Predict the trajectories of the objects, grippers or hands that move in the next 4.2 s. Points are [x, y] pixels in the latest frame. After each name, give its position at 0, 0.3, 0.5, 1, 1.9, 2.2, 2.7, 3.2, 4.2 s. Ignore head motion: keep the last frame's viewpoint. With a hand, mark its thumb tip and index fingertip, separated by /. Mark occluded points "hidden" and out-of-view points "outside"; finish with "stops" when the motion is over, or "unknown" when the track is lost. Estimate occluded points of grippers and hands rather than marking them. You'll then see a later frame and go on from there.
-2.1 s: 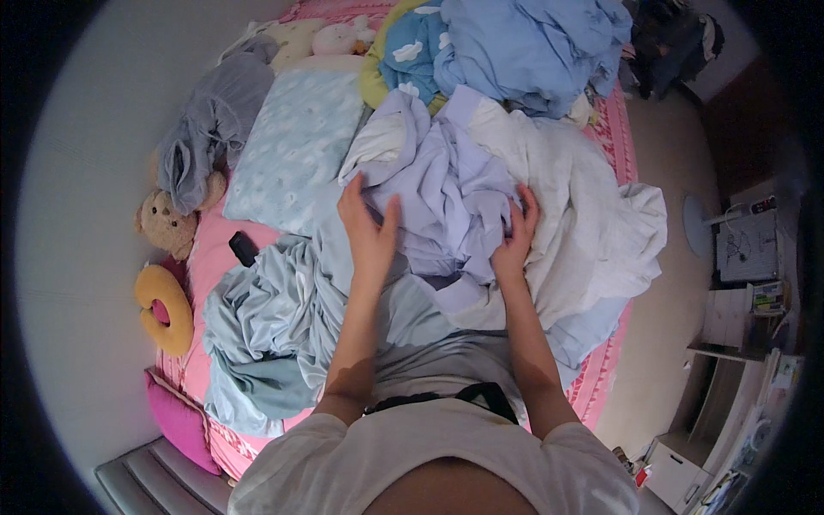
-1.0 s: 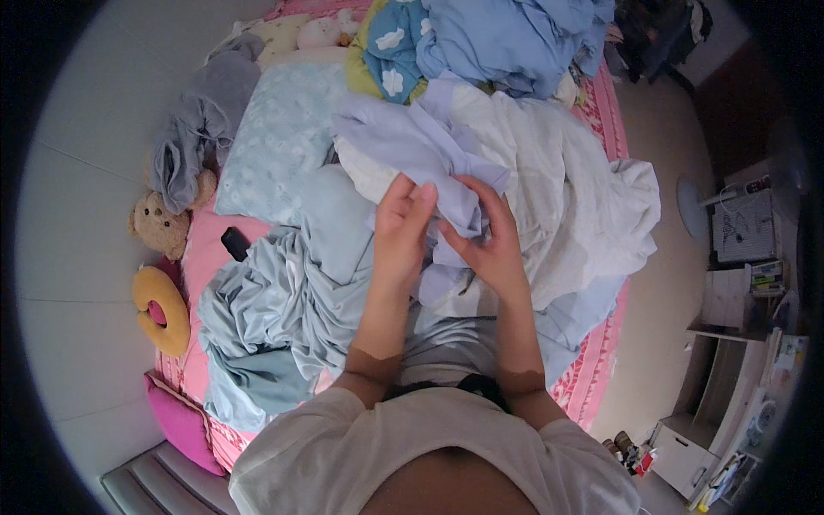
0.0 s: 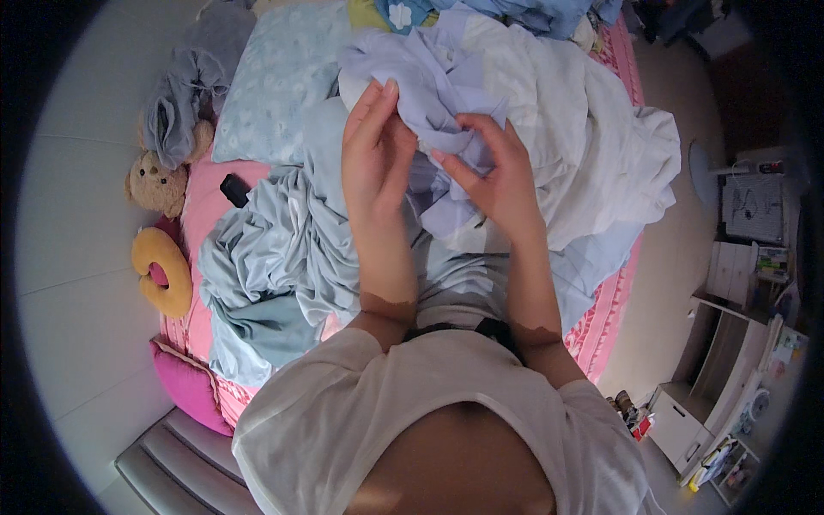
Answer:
white and lavender duvet cover: [489, 109] [497, 108] [501, 109] [516, 104] [503, 124] [507, 116] [503, 91] [491, 107] [506, 88]
left hand: [381, 86]/[398, 66] [381, 89]/[395, 70] [416, 88]/[421, 78] [491, 144]/[486, 99] [422, 115]/[394, 95] [381, 100]/[359, 78] [482, 134]/[463, 79] [421, 111]/[405, 88] [478, 121]/[440, 65]
right hand: [444, 157]/[459, 120] [451, 155]/[461, 122] [463, 152]/[472, 123] [481, 141]/[494, 119] [574, 123]/[619, 112] [578, 121]/[633, 118] [475, 123]/[482, 96] [526, 65]/[519, 63] [494, 165]/[489, 124]

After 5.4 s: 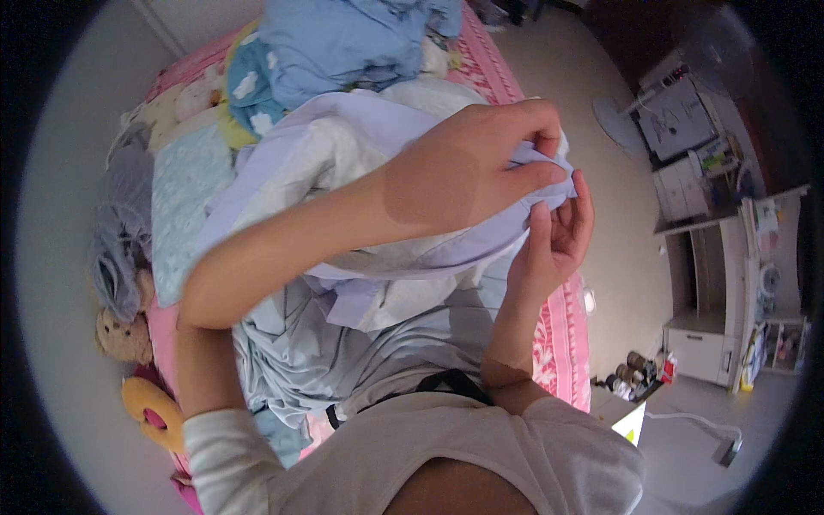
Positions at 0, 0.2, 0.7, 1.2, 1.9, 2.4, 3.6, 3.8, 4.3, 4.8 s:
white and lavender duvet cover: [386, 154] [401, 162] [392, 183] [382, 187] [396, 195] [399, 208] [373, 204] [372, 198] [369, 190] [372, 190]
left hand: [547, 177]/[535, 149] [562, 180]/[555, 152] [494, 191]/[484, 177] [468, 205]/[457, 195] [506, 217]/[494, 210] [482, 208]/[477, 197] [470, 223]/[459, 209] [470, 216]/[457, 206] [442, 194]/[432, 199] [468, 228]/[449, 206]
right hand: [534, 198]/[575, 170] [545, 197]/[578, 173] [512, 197]/[517, 183] [488, 205]/[497, 191] [521, 204]/[524, 191] [503, 196]/[511, 182] [491, 203]/[507, 177] [486, 210]/[496, 191] [490, 218]/[480, 211] [526, 196]/[523, 186]

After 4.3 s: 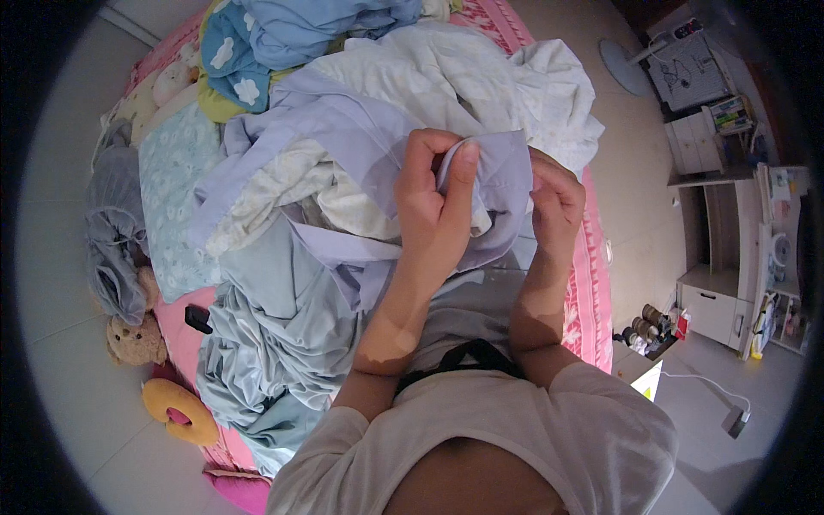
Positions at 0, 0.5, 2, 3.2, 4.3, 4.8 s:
white and lavender duvet cover: [380, 148] [383, 147] [417, 136] [410, 140] [429, 133] [417, 129]
left hand: [472, 148]/[459, 154] [502, 187]/[479, 161] [529, 192]/[522, 174] [545, 193]/[534, 180] [378, 139]/[369, 133] [384, 136]/[368, 126]
right hand: [529, 175]/[516, 166] [567, 149]/[561, 137] [609, 171]/[600, 140] [615, 171]/[605, 144] [541, 136]/[544, 140] [586, 134]/[572, 133]

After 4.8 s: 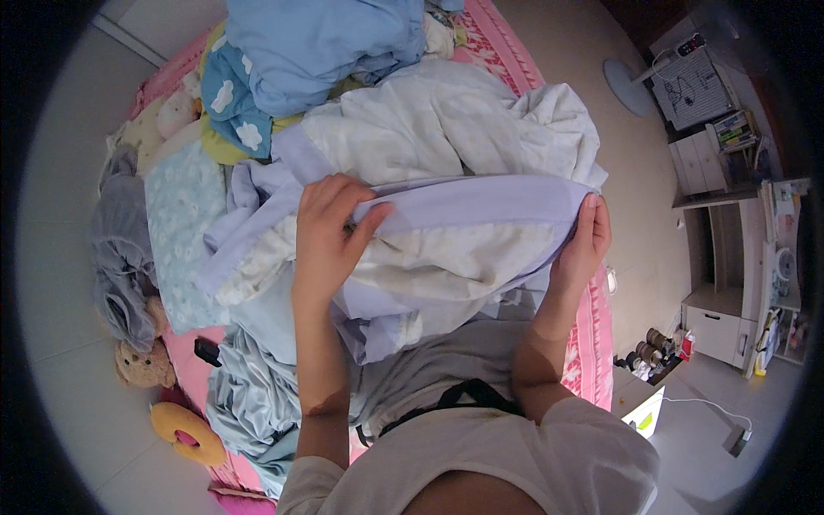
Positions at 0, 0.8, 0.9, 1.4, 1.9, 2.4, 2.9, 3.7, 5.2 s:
white and lavender duvet cover: [418, 200] [408, 208] [409, 206] [400, 218] [400, 220] [395, 204] [410, 204] [397, 208] [426, 218]
left hand: [386, 209]/[369, 199] [384, 225]/[367, 224] [381, 229]/[365, 228] [380, 236]/[366, 233] [383, 238]/[364, 234] [501, 263]/[509, 237] [543, 266]/[556, 244] [563, 283]/[555, 239] [371, 227]/[351, 216]
right hand: [589, 196]/[575, 194] [595, 196]/[586, 183] [592, 198]/[582, 184] [590, 195]/[581, 180] [600, 195]/[591, 185] [596, 176]/[573, 194] [593, 192]/[572, 196] [585, 208]/[562, 202] [570, 245]/[577, 220]

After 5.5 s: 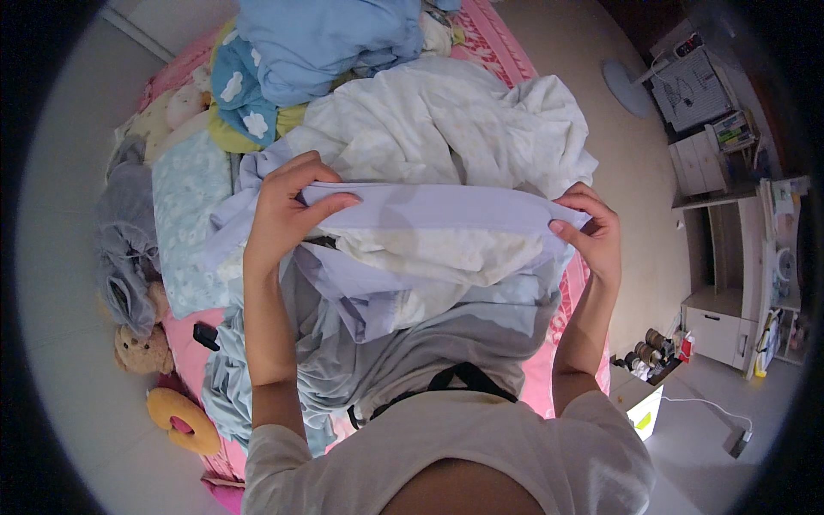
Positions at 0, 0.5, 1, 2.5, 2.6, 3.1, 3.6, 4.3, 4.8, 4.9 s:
white and lavender duvet cover: [418, 193] [415, 194] [408, 194] [400, 193] [395, 193] [371, 204] [381, 201] [393, 201] [412, 214] [412, 220]
left hand: [354, 203]/[334, 189] [351, 202]/[330, 191] [348, 186]/[331, 182] [334, 175]/[323, 175] [334, 175]/[325, 175] [353, 201]/[332, 188] [332, 188]/[318, 171] [323, 170]/[313, 170] [293, 203]/[284, 216] [296, 193]/[286, 209]
right hand: [551, 228]/[553, 206] [530, 216]/[533, 200] [533, 216]/[552, 208] [558, 188]/[562, 177] [536, 186]/[540, 165] [382, 177]/[388, 173] [486, 163]/[498, 161] [541, 175]/[547, 173] [606, 201]/[605, 209] [607, 200]/[608, 211]

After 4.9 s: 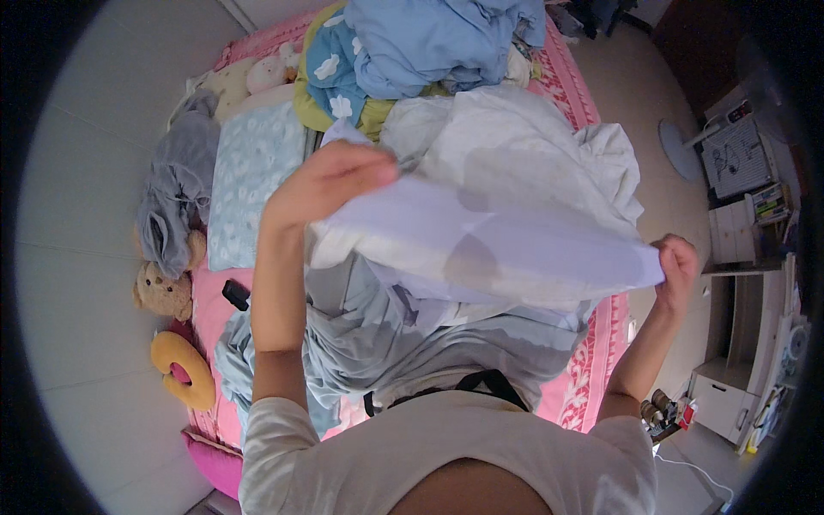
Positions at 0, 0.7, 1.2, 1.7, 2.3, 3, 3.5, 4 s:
white and lavender duvet cover: [489, 219] [477, 211] [472, 210] [448, 208] [464, 207] [442, 219] [444, 201] [470, 211]
left hand: [401, 168]/[383, 181] [415, 174]/[403, 185] [420, 177]/[406, 182] [369, 161]/[364, 159] [345, 162]/[349, 155] [261, 227]/[257, 202] [290, 141]/[279, 130] [372, 117]/[375, 126]
right hand: [648, 238]/[647, 248] [627, 217]/[619, 234] [547, 192]/[549, 174] [464, 212]/[467, 202] [568, 242]/[571, 236] [603, 237]/[605, 229] [607, 223]/[607, 216] [598, 227]/[594, 234]

